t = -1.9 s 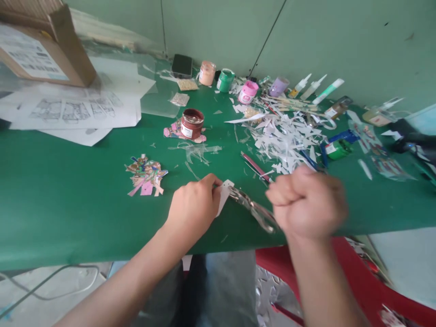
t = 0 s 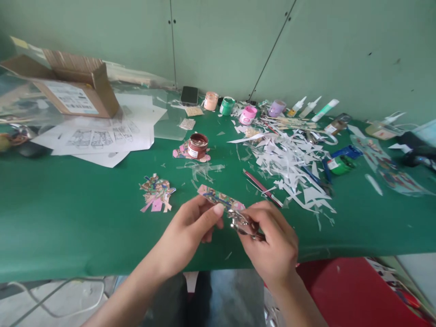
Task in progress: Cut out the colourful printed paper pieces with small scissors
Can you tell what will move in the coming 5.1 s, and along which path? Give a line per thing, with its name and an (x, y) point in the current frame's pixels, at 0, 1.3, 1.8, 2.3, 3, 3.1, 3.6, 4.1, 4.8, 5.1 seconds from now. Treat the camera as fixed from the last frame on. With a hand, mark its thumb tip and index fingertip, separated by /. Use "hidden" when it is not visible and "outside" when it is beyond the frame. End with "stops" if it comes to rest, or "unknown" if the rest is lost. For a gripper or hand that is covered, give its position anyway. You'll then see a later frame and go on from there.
metal plier-style hole punch: (247, 226) (251, 213) (252, 214) (247, 215) (243, 219) (240, 221) (220, 191) (220, 126) (215, 142) (215, 143)
wide colourful printed paper piece: (221, 200) (221, 194) (222, 196) (223, 196) (213, 190) (210, 191) (151, 178) (145, 165) stops
left hand: (225, 203)/(221, 215) (215, 198)/(211, 216) (217, 200)/(212, 216) (216, 200)/(213, 215) (221, 203)/(213, 218) (216, 203)/(206, 218) (155, 195)/(147, 205) (149, 206)/(138, 183) (158, 168)/(160, 169) (153, 64)/(166, 79)
right hand: (243, 214)/(238, 222) (245, 212)/(247, 212) (245, 213)/(250, 206) (266, 183)/(267, 213) (237, 217)/(237, 220) (232, 218)/(231, 220) (219, 195)/(218, 194) (215, 131)/(218, 136) (216, 148)/(214, 146) (216, 148)/(214, 146)

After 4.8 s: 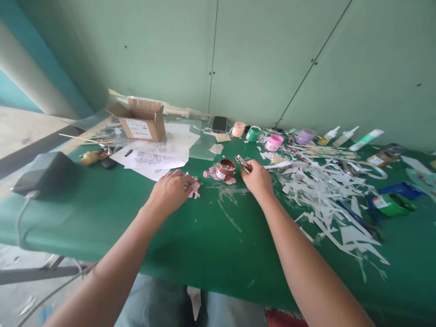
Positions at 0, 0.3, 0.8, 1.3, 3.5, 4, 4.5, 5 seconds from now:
dark red paint jar: (225, 170) (225, 170) (225, 170) (227, 168) (231, 169) (231, 169) (242, 162) (249, 154)
left hand: (195, 184)/(194, 184) (205, 110)/(211, 119) (208, 161)/(206, 162) (191, 186)/(194, 175) unknown
right hand: (244, 170)/(242, 168) (244, 170)/(242, 168) (243, 172)/(243, 166) (220, 173)/(230, 152) (226, 175)/(234, 152) (226, 176)/(234, 153) (229, 168)/(244, 144) (240, 157)/(262, 138)

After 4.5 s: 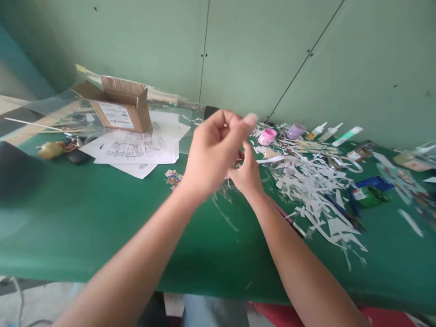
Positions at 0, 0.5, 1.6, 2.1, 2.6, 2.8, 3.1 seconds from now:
metal plier-style hole punch: hidden hidden (240, 164) (256, 145) (273, 203) (275, 215) (272, 215)
dark red paint jar: (238, 158) (246, 149) (220, 162) stops
narrow colourful printed paper piece: hidden (223, 166) (211, 139) (217, 141) (247, 188) (247, 196) (249, 200)
left hand: (249, 118)/(237, 140) (219, 171)/(218, 168) (209, 139)/(207, 142) (221, 142)/(216, 148) (244, 187)/(249, 183) (242, 193)/(245, 194) (243, 196)/(249, 198)
right hand: (223, 164)/(239, 139) (235, 153)/(259, 132) (238, 171)/(243, 170) (248, 151)/(246, 152) (274, 206)/(272, 208) (275, 216)/(273, 216) (275, 217)/(271, 217)

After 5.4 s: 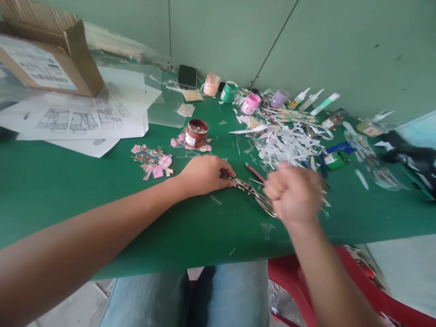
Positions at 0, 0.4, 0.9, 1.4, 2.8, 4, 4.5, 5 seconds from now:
metal plier-style hole punch: (256, 195) (250, 190) (251, 190) (250, 189) (252, 190) (258, 194) (247, 188) (240, 173)
narrow colourful printed paper piece: (230, 179) (229, 179) (228, 178) (228, 177) (228, 179) (229, 178) (230, 178) (222, 163)
left hand: (230, 183)/(231, 178) (230, 183)/(232, 178) (230, 182)/(231, 177) (230, 181)/(231, 177) (229, 182)/(230, 177) (229, 182)/(230, 177) (232, 182)/(231, 178) (223, 166)/(218, 173)
right hand: (292, 152)/(314, 190) (250, 191)/(252, 188) (250, 192)/(247, 189) (250, 192)/(247, 189) (253, 195)/(252, 192) unknown

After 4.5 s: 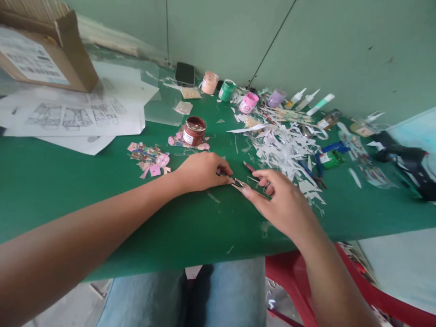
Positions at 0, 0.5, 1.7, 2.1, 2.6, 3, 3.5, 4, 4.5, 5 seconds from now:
metal plier-style hole punch: (244, 186) (237, 171) (248, 168) (263, 166) (257, 168) (229, 183) (249, 148) (267, 140) (276, 142) (252, 199)
narrow colourful printed paper piece: (227, 176) (219, 161) (232, 143) (229, 149) (223, 151) (219, 133) (206, 121) (210, 128) (219, 133) (228, 177)
left hand: (229, 180)/(228, 176) (220, 164)/(215, 171) (234, 148)/(227, 162) (234, 148)/(218, 150) (220, 146)/(214, 145) (212, 132)/(210, 131) (201, 121)/(198, 122) (206, 124)/(195, 129) (217, 131)/(217, 129) (225, 170)/(224, 173)
right hand: (246, 189)/(254, 184) (241, 173)/(238, 169) (250, 170)/(247, 170) (253, 166)/(255, 168) (251, 168)/(253, 167) (230, 177)/(219, 165) (249, 150)/(245, 146) (260, 144)/(263, 151) (267, 148)/(272, 148) (249, 198)/(249, 200)

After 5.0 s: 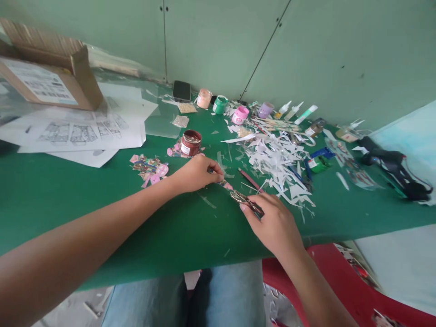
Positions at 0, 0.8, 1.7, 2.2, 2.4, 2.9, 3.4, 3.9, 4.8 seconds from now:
metal plier-style hole punch: (248, 203) (247, 203) (248, 205) (248, 205) (248, 205) (242, 217) (249, 208) stops
narrow colourful printed paper piece: (225, 183) (227, 189) (225, 194) (225, 194) (228, 196) (227, 195) (227, 195) (224, 195) (224, 198)
left hand: (222, 178)/(221, 181) (221, 183)/(223, 185) (220, 189)/(223, 191) (220, 189)/(223, 191) (220, 190)/(223, 191) (221, 189)/(224, 190) (221, 190)/(221, 192) stops
right hand: (245, 203)/(246, 205) (246, 203)/(246, 203) (263, 197)/(263, 194) unknown

